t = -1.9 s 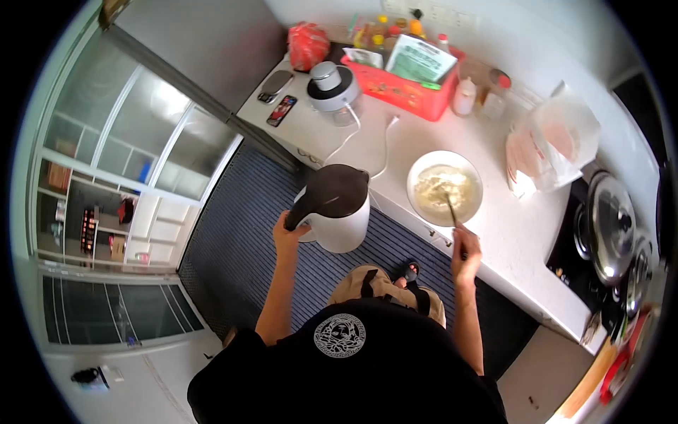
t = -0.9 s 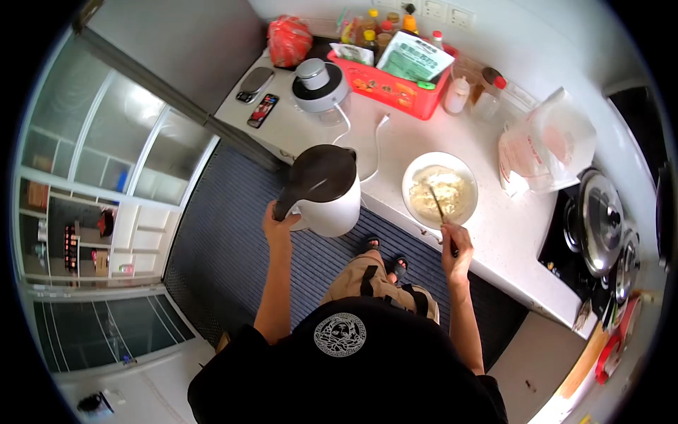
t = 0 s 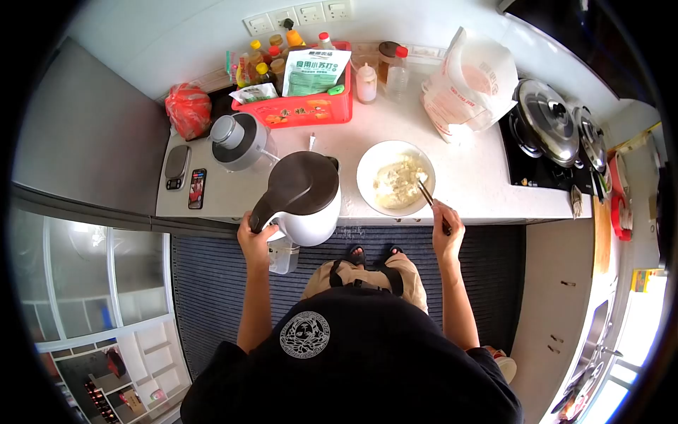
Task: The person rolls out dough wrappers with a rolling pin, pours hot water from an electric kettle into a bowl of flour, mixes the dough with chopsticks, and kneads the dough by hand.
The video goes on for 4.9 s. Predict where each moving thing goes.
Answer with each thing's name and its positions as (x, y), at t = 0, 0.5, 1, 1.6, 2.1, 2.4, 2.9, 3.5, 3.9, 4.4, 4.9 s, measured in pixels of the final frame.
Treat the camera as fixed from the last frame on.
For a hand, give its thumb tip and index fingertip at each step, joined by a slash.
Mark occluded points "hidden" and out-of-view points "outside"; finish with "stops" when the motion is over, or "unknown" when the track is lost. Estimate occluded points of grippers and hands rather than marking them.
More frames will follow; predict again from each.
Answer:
white electric kettle with dark lid: (303, 197) (321, 203) (343, 202) (341, 185) (282, 179) (262, 184) (278, 177) (275, 180) stops
pair of dark chopsticks: (432, 205) (416, 204) (428, 207) (436, 210) (428, 184) (401, 193) (409, 189) (395, 199) (438, 191) (413, 205) (435, 204)
left hand: (274, 228)/(264, 215) (293, 222)/(284, 210) (333, 201)/(323, 190) (324, 187)/(313, 176) (262, 207)/(249, 200) (248, 213)/(236, 208) (260, 203)/(250, 200) (257, 214)/(237, 210) (359, 206)/(354, 198) (367, 200)/(364, 199) (368, 199)/(366, 198)
right hand: (437, 209)/(437, 205) (420, 211)/(419, 209) (431, 214)/(431, 210) (441, 219)/(440, 215) (430, 195)/(429, 192) (408, 205)/(406, 201) (416, 199)/(414, 196) (404, 207)/(402, 203) (443, 195)/(442, 190) (419, 214)/(417, 209) (440, 203)/(439, 199)

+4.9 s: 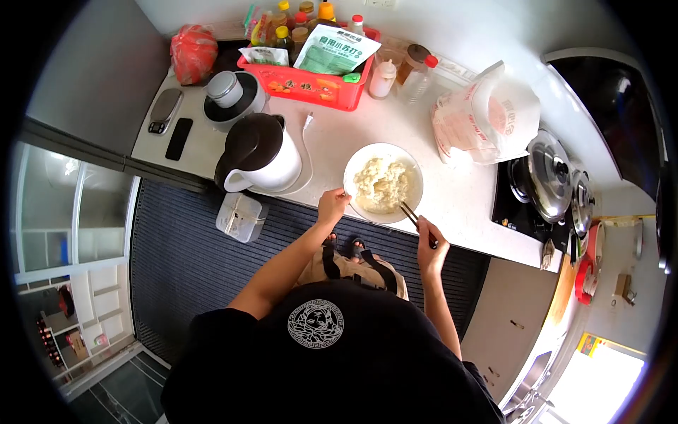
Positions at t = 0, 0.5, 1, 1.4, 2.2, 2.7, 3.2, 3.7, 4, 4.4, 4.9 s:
pair of dark chopsticks: (417, 224) (376, 224) (409, 204) (382, 220) (397, 207) (398, 216) (407, 203) (389, 206) (387, 205) (410, 212) (402, 211)
left hand: (350, 197)/(348, 195) (351, 197)/(350, 195) (350, 196)/(349, 194) (350, 196)/(348, 194) (350, 196)/(347, 196) (350, 196)/(349, 197) (349, 195)/(348, 194) (349, 195)/(348, 196) (348, 195)/(345, 195) (349, 195)/(347, 194) (349, 194)/(343, 178)
right hand: (423, 225)/(422, 219) (378, 238)/(377, 231) (410, 214)/(410, 210) (390, 230)/(388, 225) (398, 214)/(398, 208) (401, 224)/(401, 218) (410, 206)/(410, 201) (390, 216)/(389, 210) (391, 213)/(390, 209) (411, 216)/(412, 211) (405, 218)/(406, 213)

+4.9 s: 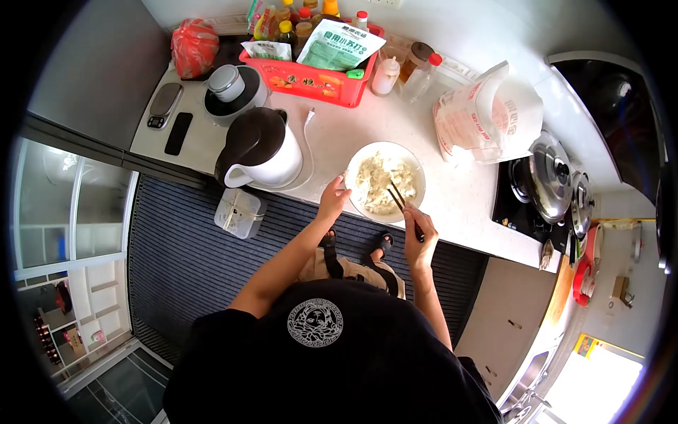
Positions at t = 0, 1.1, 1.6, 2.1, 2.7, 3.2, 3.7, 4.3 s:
pair of dark chopsticks: (405, 209) (413, 217) (385, 221) (411, 226) (411, 230) (409, 213) (427, 206) (425, 202)
left hand: (350, 191)/(344, 175) (347, 203)/(347, 188) (351, 196)/(347, 179) (347, 205)/(353, 191) (349, 189)/(341, 189) (353, 191)/(348, 183) (354, 191)/(357, 189) (354, 191)/(357, 189)
right hand: (408, 216)/(408, 211) (413, 225)/(414, 219) (387, 229)/(387, 225) (413, 235)/(413, 229) (413, 238)/(414, 233) (412, 220)/(412, 214) (429, 211)/(430, 204) (428, 208)/(428, 201)

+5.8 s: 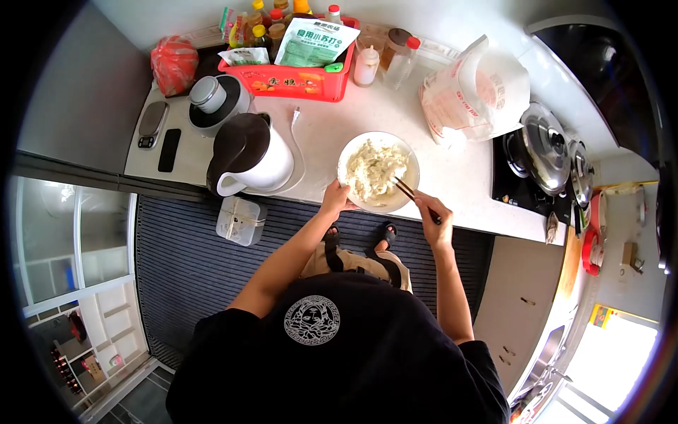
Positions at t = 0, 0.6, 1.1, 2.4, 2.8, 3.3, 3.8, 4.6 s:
pair of dark chopsticks: (415, 198) (404, 178) (383, 208) (419, 201) (408, 210) (388, 223) (400, 198) (432, 151)
right hand: (419, 202)/(417, 198) (407, 183)/(405, 176) (388, 218)/(387, 212) (430, 200)/(424, 197) (411, 219)/(410, 213) (391, 234)/(389, 228) (401, 206)/(400, 199) (439, 150)/(434, 148)

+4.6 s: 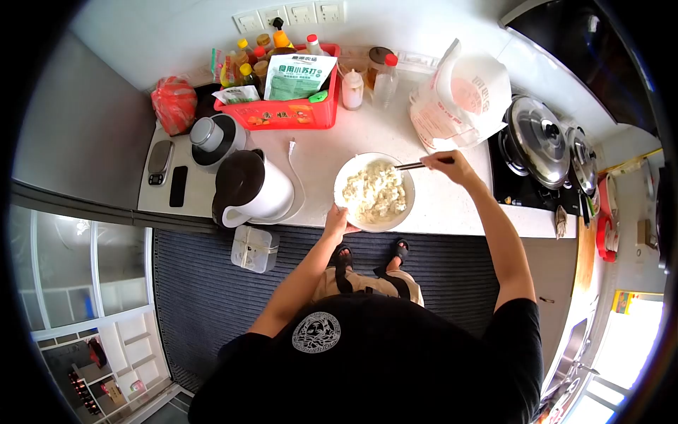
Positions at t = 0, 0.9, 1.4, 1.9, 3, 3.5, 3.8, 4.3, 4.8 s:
pair of dark chopsticks: (422, 164) (414, 233) (401, 219) (407, 157) (426, 225) (409, 210) (415, 170) (429, 220) (403, 225)
left hand: (346, 207)/(347, 200) (348, 208)/(350, 204) (366, 212)/(369, 211) (346, 159)/(341, 153) (341, 194)/(340, 196) (359, 209)/(359, 211) (348, 191)/(350, 191) stops
right hand: (428, 163)/(423, 161) (420, 234)/(420, 231) (404, 221)/(404, 217) (405, 157)/(404, 156) (437, 220)/(432, 221) (414, 210)/(414, 205) (416, 170)/(415, 167) (436, 216)/(432, 216) (416, 222)/(410, 221)

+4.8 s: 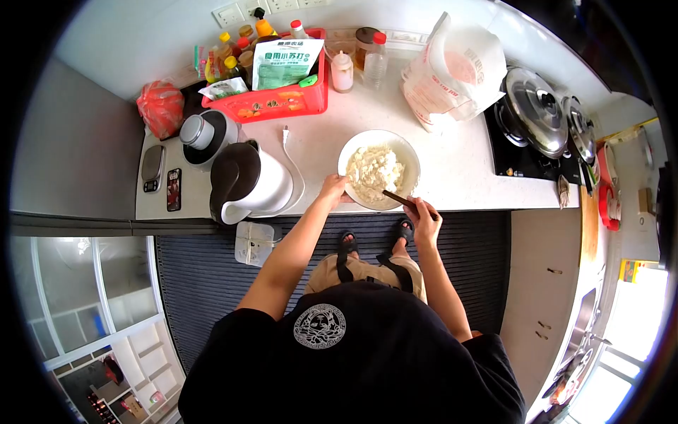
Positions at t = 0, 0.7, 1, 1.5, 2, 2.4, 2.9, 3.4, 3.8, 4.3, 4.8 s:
white bowl of dough: (379, 171) (390, 185) (468, 233) (538, 306) (569, 317) (586, 324) (594, 326) (593, 327) (588, 332) (591, 292) (592, 253)
pair of dark chopsticks: (408, 204) (432, 217) (502, 284) (550, 362) (577, 344) (585, 343) (583, 344) (583, 346) (579, 351) (584, 314) (611, 277)
left hand: (349, 178)/(351, 179) (367, 205)/(366, 198) (444, 252)/(442, 240) (526, 307)/(523, 302) (565, 310)/(563, 308) (586, 316)/(582, 316) (593, 322)/(590, 320) (592, 325)/(589, 322) (586, 329)/(584, 327) (587, 293)/(584, 290) (588, 253)/(585, 250)
right hand: (420, 199)/(414, 199) (432, 219)/(432, 215) (497, 287)/(501, 284) (551, 363)/(550, 361) (576, 344)/(577, 344) (583, 341)/(586, 345) (586, 346)/(590, 346) (585, 342)/(584, 343) (588, 341)/(587, 341) (590, 314)/(596, 316) (612, 275)/(611, 274)

